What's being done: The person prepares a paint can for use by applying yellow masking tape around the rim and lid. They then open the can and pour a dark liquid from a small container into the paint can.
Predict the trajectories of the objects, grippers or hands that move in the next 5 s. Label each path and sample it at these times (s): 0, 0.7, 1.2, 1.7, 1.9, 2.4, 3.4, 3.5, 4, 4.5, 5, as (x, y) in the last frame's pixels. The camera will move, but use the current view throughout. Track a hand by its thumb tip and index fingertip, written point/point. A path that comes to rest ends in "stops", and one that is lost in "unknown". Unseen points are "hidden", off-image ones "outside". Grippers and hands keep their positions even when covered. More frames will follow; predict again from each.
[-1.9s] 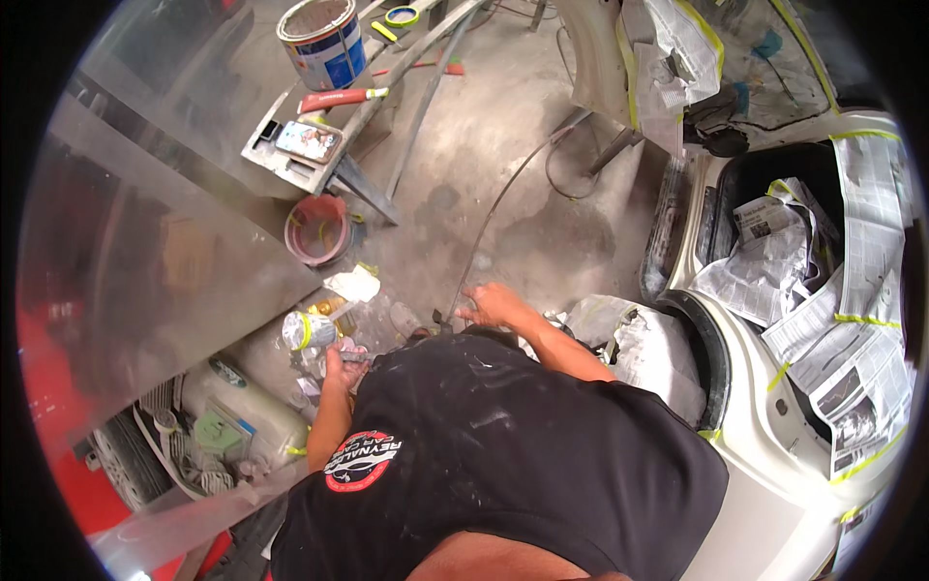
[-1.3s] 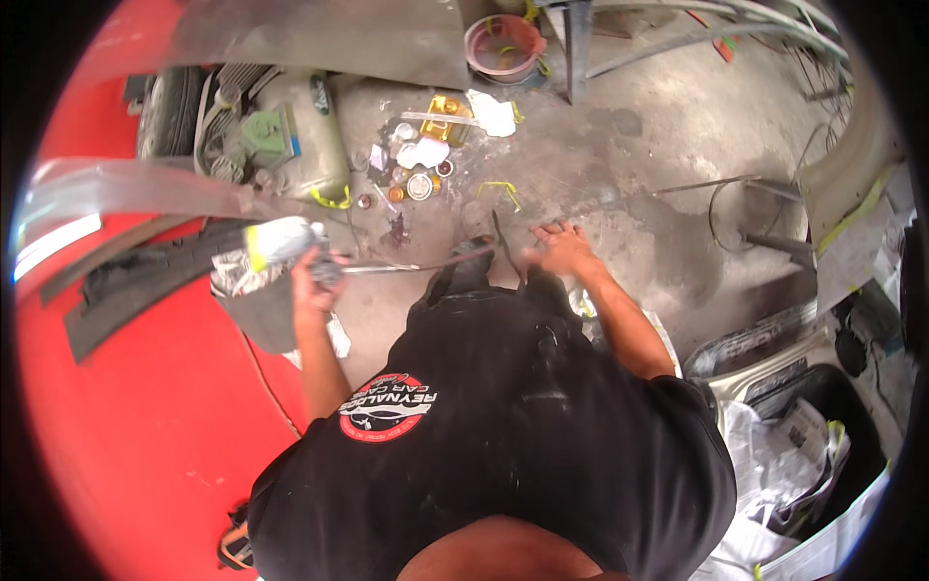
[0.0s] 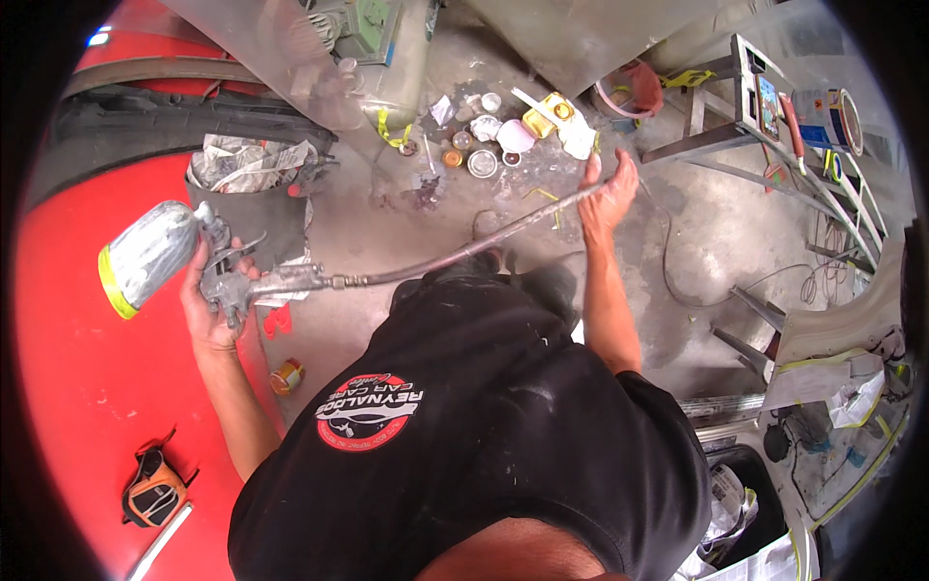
spray gun with metal paint cup: (177, 247) (452, 208) (517, 215) (538, 188) (531, 179) (533, 172) stops
round paint-stained metal lid: (113, 283) (424, 192) (516, 195) (535, 173) (523, 167) (527, 158) stops
strip of yellow masking tape: (116, 289) (445, 202) (523, 213) (540, 186) (530, 175) (531, 165) stops
long dark air hose: (523, 225) (635, 310) (654, 185) (679, 179) (710, 205) stops
left hand: (200, 244)/(232, 238) (464, 219)/(470, 234) (518, 215)/(518, 222) (545, 193)/(552, 200) (540, 187)/(543, 193) (554, 181)/(542, 194) (520, 80)/(525, 73) (526, 85)/(532, 79) (565, 106)/(567, 106) (552, 144)/(554, 133) (515, 204)/(503, 195)
right hand: (590, 158)/(617, 156) (709, 328)/(720, 318) (561, 224)/(562, 210) (575, 182)/(576, 170) (575, 169)/(578, 155) (563, 183)/(564, 162) (546, 182)/(551, 164) (545, 184)/(550, 168) (549, 183)/(556, 166) (576, 183)/(586, 182) (551, 198)/(553, 192)

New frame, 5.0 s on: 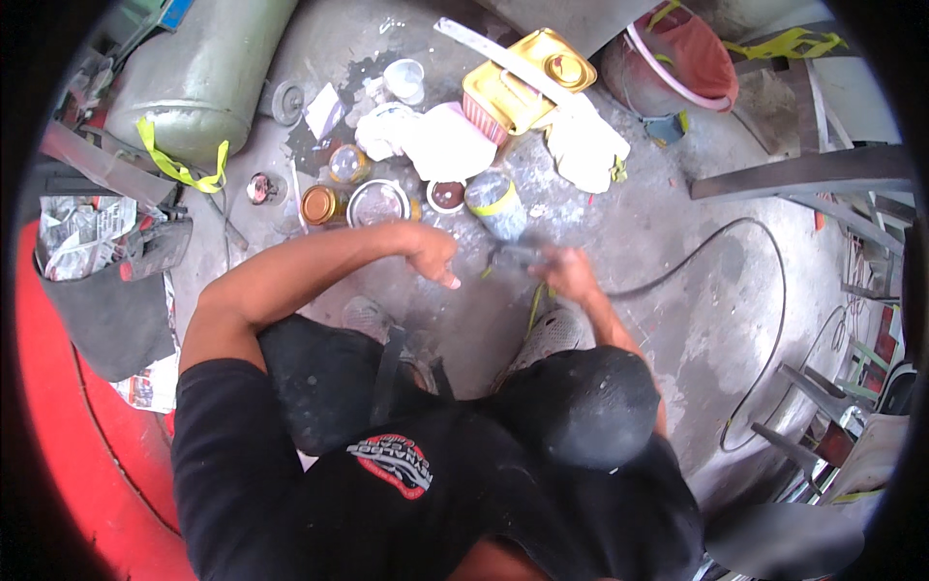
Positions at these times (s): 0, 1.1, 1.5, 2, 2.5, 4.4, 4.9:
spray gun with metal paint cup: (505, 219) (607, 106) (572, 84) (555, 89) (565, 88) (551, 84) (550, 77)
round paint-stained metal lid: (488, 189) (624, 51) (589, 32) (576, 36) (592, 44) (590, 24) (586, 32)
strip of yellow masking tape: (499, 205) (617, 88) (580, 69) (568, 69) (595, 78) (616, 86) (641, 109)
left hand: (458, 292)/(436, 270) (666, 138)/(625, 64) (633, 117)/(607, 54) (615, 114)/(592, 53) (612, 113)/(572, 46) (632, 121)/outside (615, 109)/outside
right hand: (535, 270)/(539, 256) (671, 117)/(733, 77) (604, 89)/(652, 53) (603, 84)/(617, 85) (602, 112)/(621, 112) (623, 124)/(675, 63) (701, 183)/(693, 123)

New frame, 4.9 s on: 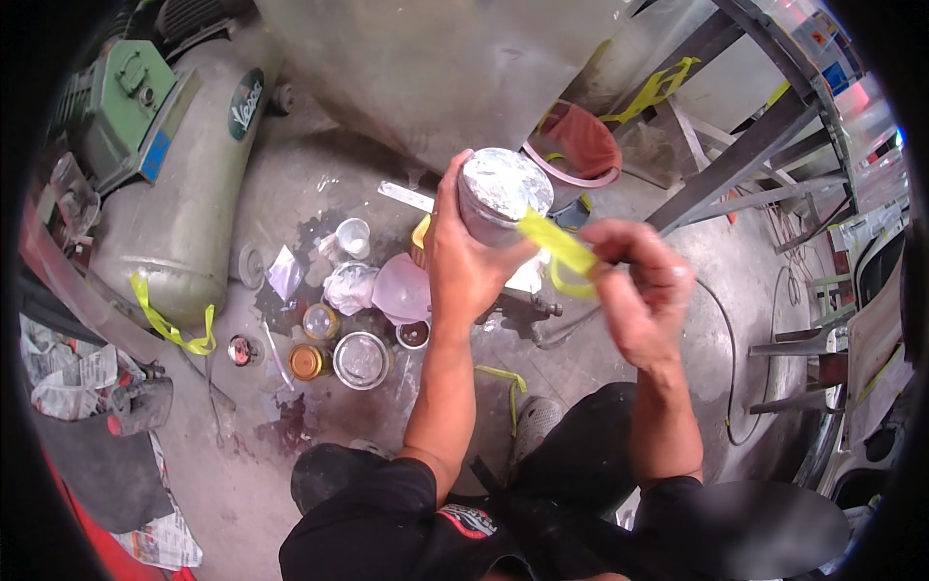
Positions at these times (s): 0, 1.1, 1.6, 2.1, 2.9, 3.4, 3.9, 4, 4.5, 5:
spray gun with metal paint cup: (491, 228) (462, 210) (482, 214) (529, 236) (577, 267) (594, 257) (599, 262) (593, 260) (537, 278) (545, 280)
round paint-stained metal lid: (507, 183) (457, 165) (484, 169) (548, 199) (604, 244) (612, 232) (612, 231) (616, 234) (689, 231) (577, 263)
strip of yellow masking tape: (559, 247) (625, 294) (462, 278) (511, 298) (547, 332) (588, 319) (583, 318) (565, 319) (462, 317) (486, 320)
left hand: (538, 235)/(466, 156) (511, 209)/(457, 171) (529, 219)/(466, 176) (567, 240)/(510, 183) (605, 280)/(571, 218) (589, 267)/(565, 219) (606, 290)/(578, 222) (599, 293)/(577, 217) (544, 324)/(546, 224) (568, 330)/(575, 235)
right hand: (606, 269)/(591, 236) (654, 223)/(657, 209) (485, 292)/(508, 283) (568, 237)/(609, 187) (587, 224)/(595, 200) (579, 212)/(600, 210) (589, 229)/(597, 206) (600, 222)/(599, 202) (725, 208)/(688, 178) (538, 287)/(566, 215)

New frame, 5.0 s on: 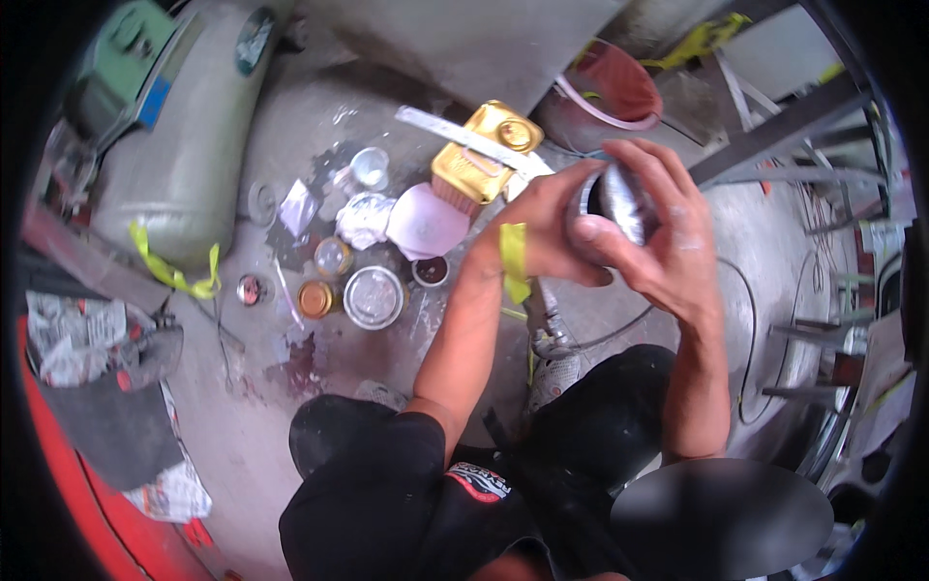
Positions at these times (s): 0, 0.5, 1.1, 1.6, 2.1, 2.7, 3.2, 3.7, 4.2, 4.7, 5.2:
spray gun with metal paint cup: (584, 221) (605, 215) (561, 180) (519, 174) (522, 177) (520, 175) (522, 177) stops
round paint-stained metal lid: (624, 205) (622, 203) (588, 148) (535, 131) (537, 137) (535, 134) (538, 135) stops
strip of yellow masking tape: (514, 259) (549, 255) (503, 236) (466, 236) stops
left hand: (604, 279)/(620, 175) (622, 264)/(621, 173) (597, 224)/(571, 130) (565, 200)/(526, 118) (567, 205)/(533, 122) stops
right hand: (578, 227)/(614, 150) (586, 213)/(605, 156) (791, 178)/(688, 107) (754, 168)/(654, 136) (729, 156)/(645, 144) (678, 154)/(641, 149) (646, 173)/(636, 148) (661, 163)/(647, 142) (661, 163)/(648, 139) (654, 170)/(641, 142) (649, 160)/(658, 135)

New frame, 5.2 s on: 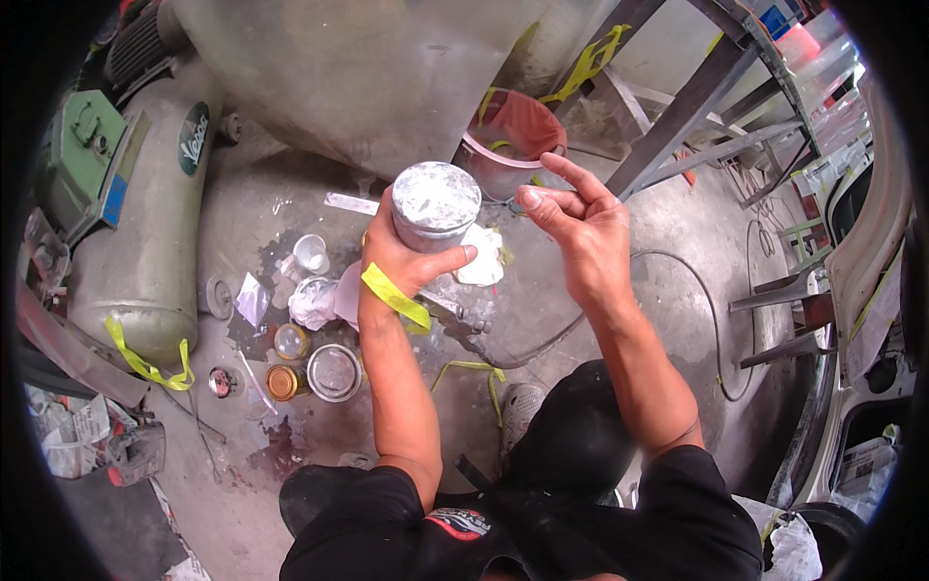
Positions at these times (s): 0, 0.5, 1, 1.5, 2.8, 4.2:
right hand: (530, 190)/(540, 165) (617, 165)/(533, 170) (524, 191)/(517, 209) (479, 312)/(476, 292) (471, 327)/(470, 315) (479, 330)/(475, 306)

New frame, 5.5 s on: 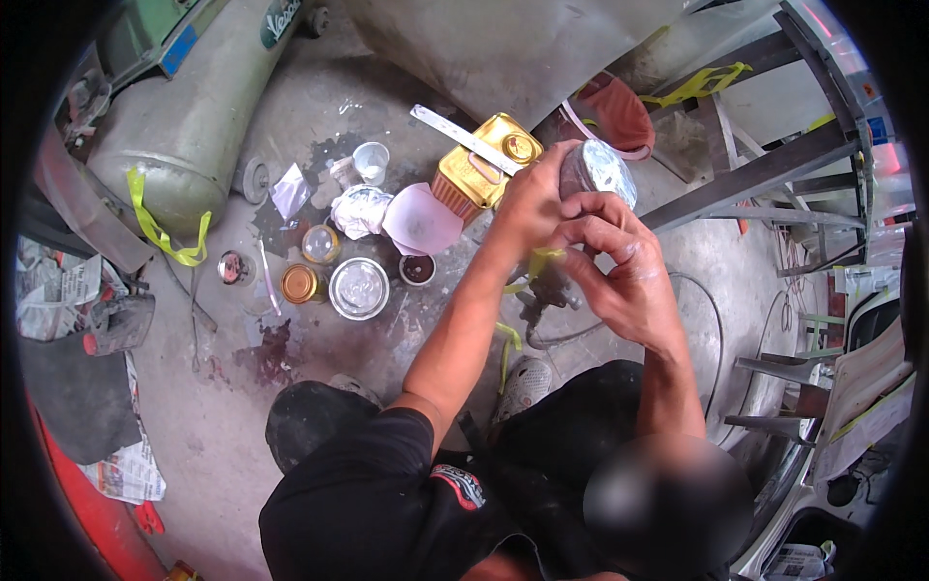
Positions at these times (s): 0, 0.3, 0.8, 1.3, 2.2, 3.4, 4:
spray gun with metal paint cup: (576, 182) (552, 181) (541, 177) stops
round paint-stained metal lid: (607, 171) (578, 158) (563, 149) (564, 154) (551, 145) (570, 150) (560, 148)
strip of yellow masking tape: (543, 259) (595, 244) (668, 257) (593, 304) (596, 217) (598, 196) (603, 196)
left hand: (597, 207)/(578, 145) (584, 217)/(555, 139) (575, 212)/(549, 135) (577, 218)/(560, 137) (567, 209)/(546, 128) (582, 218)/(568, 138) (575, 214)/(557, 135)
right hand: (561, 252)/(562, 240) (609, 223)/(609, 216) (728, 190)/(744, 171) (620, 185)/(632, 174) (636, 170)/(602, 185) (594, 204)/(607, 195) (589, 203)/(608, 192)

